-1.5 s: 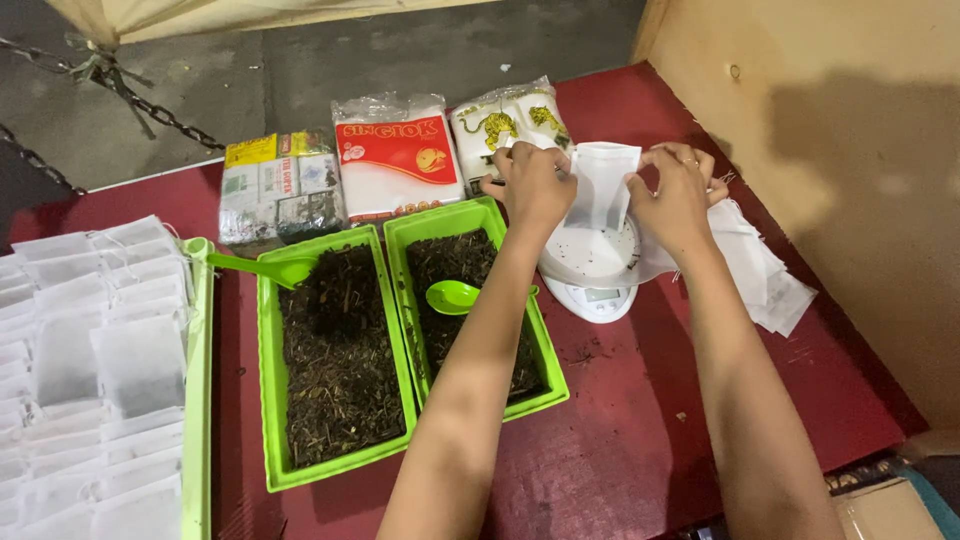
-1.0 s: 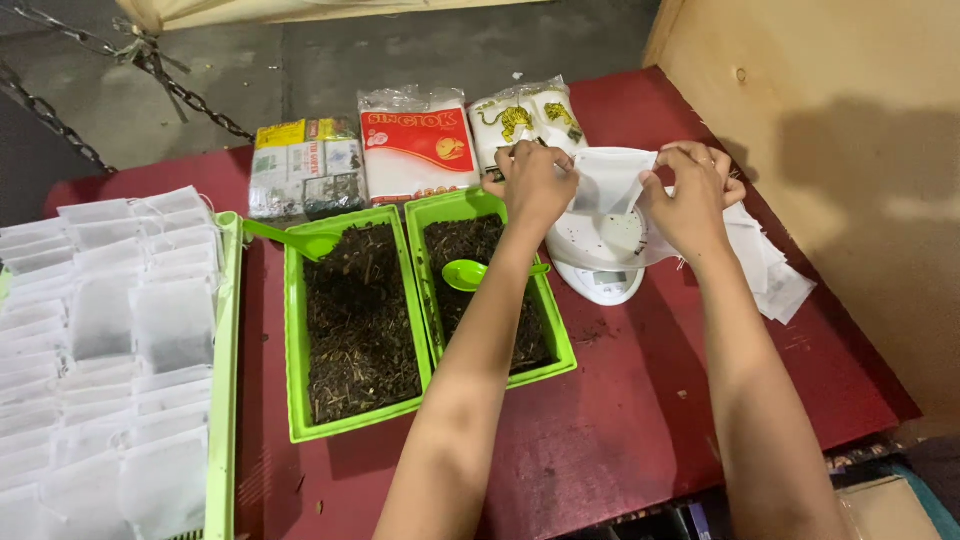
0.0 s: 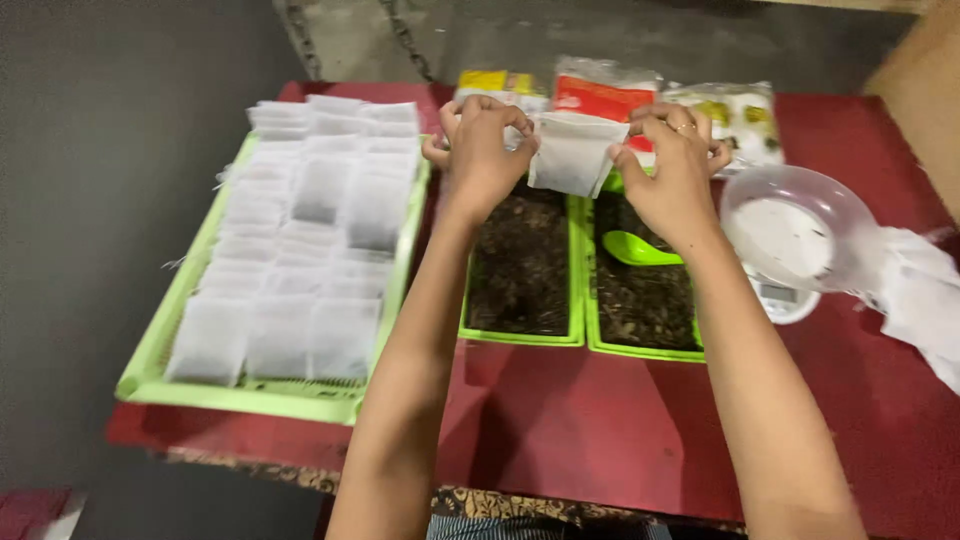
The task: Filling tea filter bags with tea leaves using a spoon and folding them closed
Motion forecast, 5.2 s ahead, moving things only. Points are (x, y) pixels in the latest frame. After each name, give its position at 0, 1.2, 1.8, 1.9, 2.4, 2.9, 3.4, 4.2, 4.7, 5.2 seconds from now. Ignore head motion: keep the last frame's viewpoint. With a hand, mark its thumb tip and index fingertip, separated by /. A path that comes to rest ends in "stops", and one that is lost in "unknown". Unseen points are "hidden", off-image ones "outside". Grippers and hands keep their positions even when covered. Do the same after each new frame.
white filter bag full of dark tea: (574, 154) (372, 241) stops
white drawstring filter bag: hidden hidden hidden hidden hidden hidden hidden hidden (949, 276) (880, 200)
left hand: (536, 139)/(534, 139) (331, 220)/(336, 225) (336, 205)/(337, 210) (339, 208)/(342, 214) (398, 190)/(397, 197) (592, 181)/(587, 189) (842, 222)/(850, 212) (913, 303)/(911, 297) (898, 306)/(906, 295) (852, 194)/(832, 166)
right hand: (614, 151)/(623, 140) (400, 229)/(403, 214) (386, 217)/(394, 208) (387, 223)/(390, 216) (436, 207)/(442, 200) (642, 199)/(644, 193) (904, 255)/(903, 247) outside (957, 299)/outside (922, 190)/(936, 183)

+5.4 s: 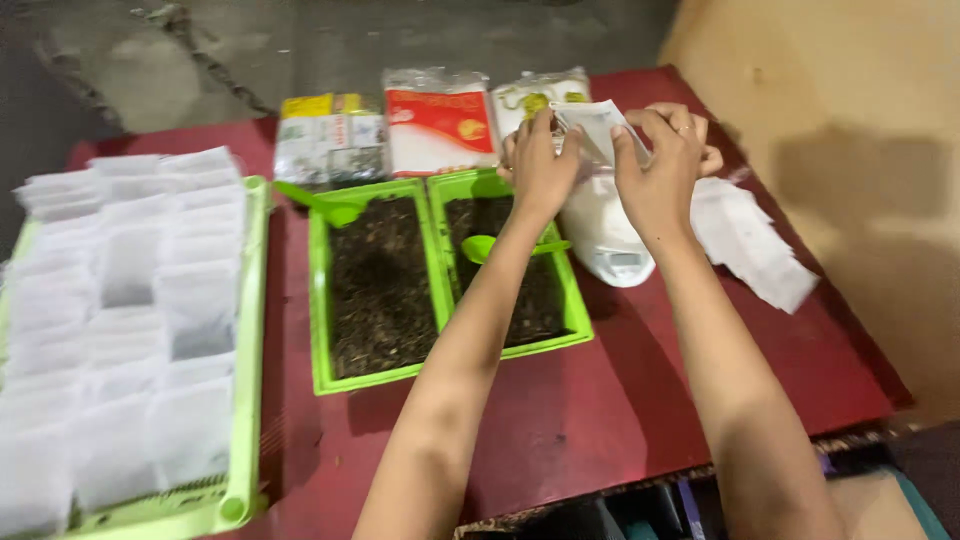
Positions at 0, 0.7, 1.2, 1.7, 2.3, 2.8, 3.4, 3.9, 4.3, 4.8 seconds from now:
white drawstring filter bag: (595, 132) (398, 167) (398, 176) (402, 204) (422, 204) (422, 214) (415, 207) (433, 200) (416, 209) (414, 203)
left hand: (575, 130)/(551, 111) (360, 172)/(351, 168) (364, 171)/(362, 160) (362, 195)/(355, 177) (373, 185)/(351, 196) (403, 211)/(389, 171) (396, 207)/(384, 193) (411, 199)/(366, 175) (397, 190)/(397, 187) (382, 193)/(385, 180)
right hand: (616, 134)/(622, 126) (424, 156)/(431, 140) (425, 173)/(420, 158) (433, 184)/(431, 177) (427, 192)/(444, 193) (426, 197)/(425, 195) (425, 199)/(435, 189) (422, 188)/(437, 184) (410, 172)/(408, 155) (436, 179)/(431, 178)

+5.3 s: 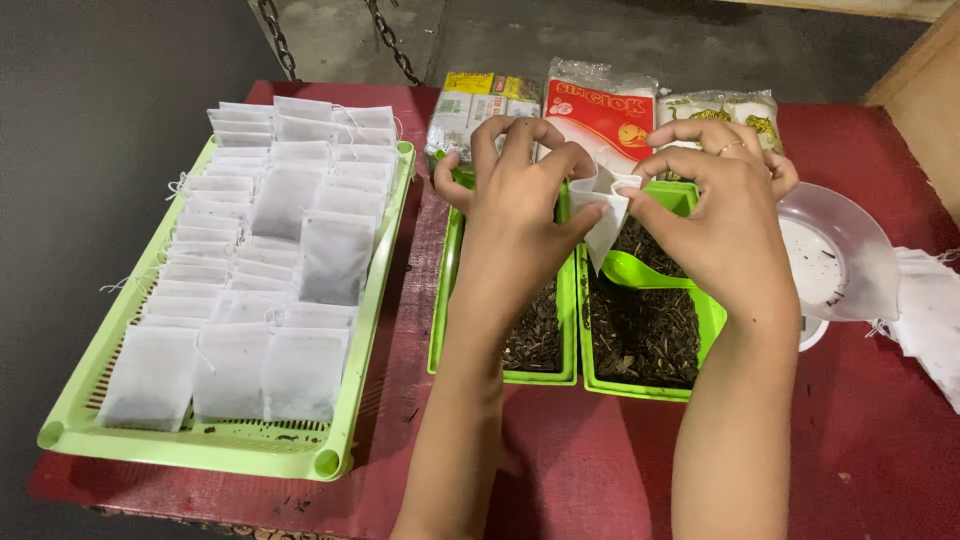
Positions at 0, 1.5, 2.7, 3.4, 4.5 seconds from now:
white drawstring filter bag: (602, 214) (599, 195) (579, 188) (580, 191) (580, 197)
green plastic spoon: (650, 278) (650, 278) (669, 253) (654, 306) (655, 233)
left hand: (603, 214)/(586, 180) (588, 228)/(599, 189) (562, 222)/(562, 189) (564, 222)/(561, 198) (555, 228)/(565, 197)
right hand: (627, 194)/(633, 189) (643, 193)/(639, 156) (702, 237)/(694, 226) (665, 287)/(641, 296) (668, 225)/(667, 218)

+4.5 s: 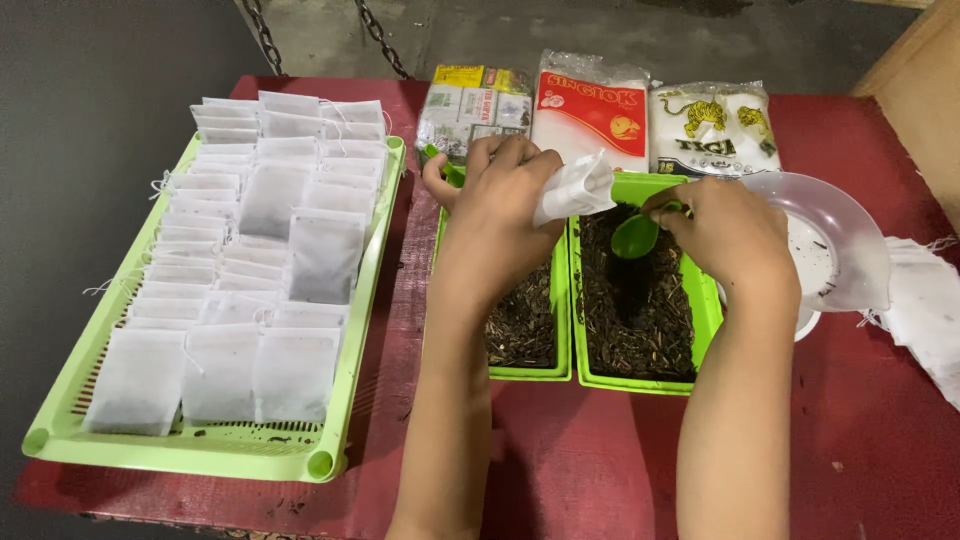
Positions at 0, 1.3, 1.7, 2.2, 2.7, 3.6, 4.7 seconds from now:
white drawstring filter bag: (571, 191) (566, 201) (567, 227) (576, 241) (577, 222) (566, 189) (569, 210)
green plastic spoon: (648, 226) (655, 270) (688, 208) (681, 193) (651, 185) (718, 133) (676, 151)
left hand: (547, 222)/(557, 191) (539, 225)/(548, 208) (542, 250)/(542, 250) (568, 274)/(554, 248) (584, 259)/(572, 217) (582, 214)/(547, 195) (561, 235)/(567, 214)
right hand: (661, 218)/(659, 211) (669, 221)/(654, 243) (745, 150)/(723, 165) (753, 137)/(725, 156) (687, 180)/(674, 190) (806, 114)/(769, 132) (746, 147)/(721, 151)

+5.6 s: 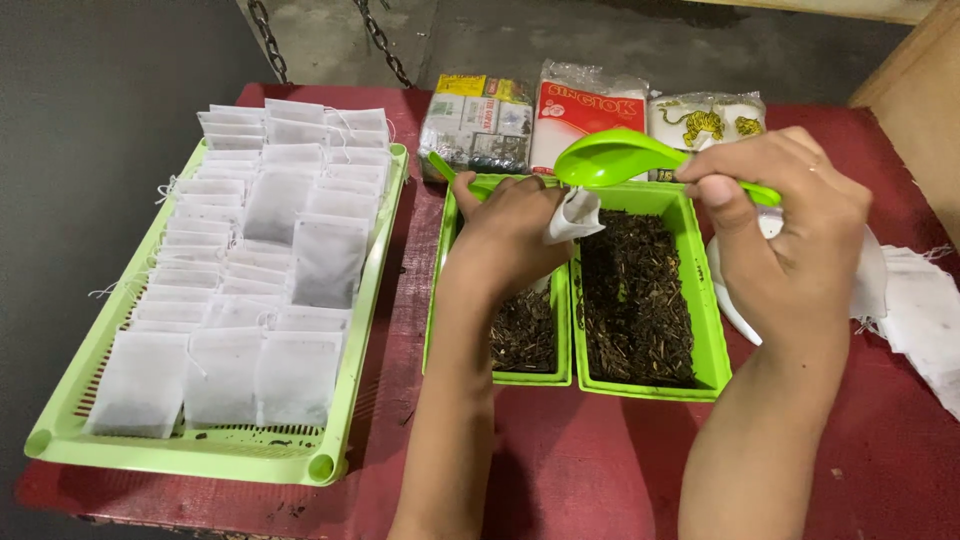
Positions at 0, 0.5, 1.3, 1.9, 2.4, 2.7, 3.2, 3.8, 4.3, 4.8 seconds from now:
white drawstring filter bag: (570, 219) (563, 225) (567, 204) (580, 203) (619, 191) (632, 183) (625, 147) (633, 132) (615, 138) (634, 147)
green plastic spoon: (657, 160) (662, 180) (660, 267) (658, 295) stops
left hand: (568, 239)/(561, 228) (543, 237)/(554, 229) (566, 225)/(566, 211) (583, 230)/(576, 201) (619, 264)/(588, 190) (609, 244)/(609, 194) (605, 208)/(571, 210) (607, 209)/(590, 195) (607, 202)/(593, 179) (609, 215)/(602, 188)
right hand: (706, 172)/(682, 182) (715, 179)/(689, 196) (694, 233)/(679, 240) (630, 235)/(627, 219) (669, 161)/(670, 150) (691, 145)/(689, 140) (638, 213)/(649, 164) (648, 190)/(653, 164) (633, 202)/(631, 173) (637, 197)/(640, 170)

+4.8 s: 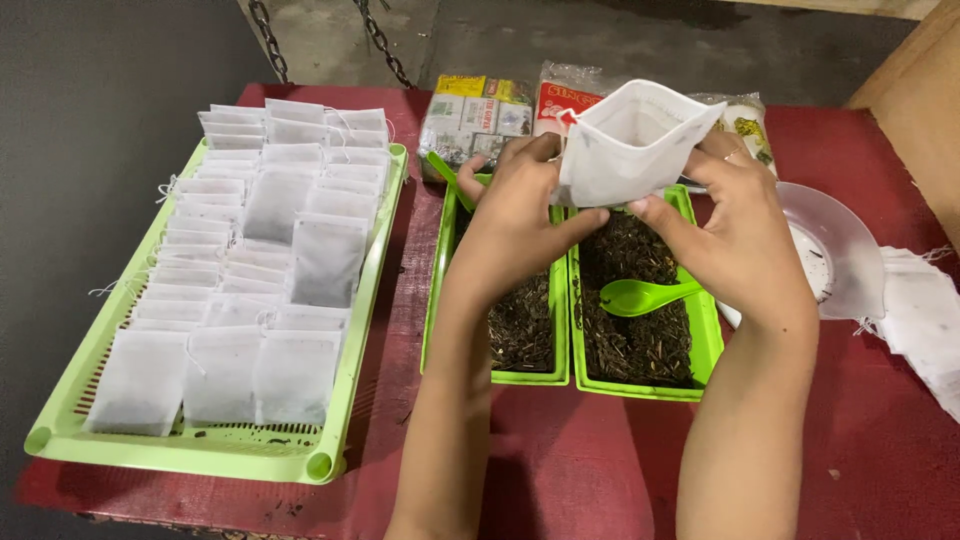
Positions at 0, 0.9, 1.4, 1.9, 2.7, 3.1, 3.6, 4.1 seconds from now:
white drawstring filter bag: (630, 148) (668, 135) (645, 144) (640, 154) (656, 143) (648, 150) (627, 165) (632, 156)
left hand: (605, 216)/(599, 189) (593, 199)/(584, 203) (620, 208)/(590, 207) (618, 217)/(579, 212) (594, 165)/(603, 175) (604, 191)/(602, 189) (615, 171)/(614, 187) (615, 193)/(611, 181)
right hand: (633, 198)/(636, 171) (646, 203)/(642, 177) (638, 199)/(641, 189) (651, 184)/(636, 156) (644, 183)/(639, 168) (647, 181)/(641, 172) (629, 192)/(620, 181) (634, 181)/(627, 169)

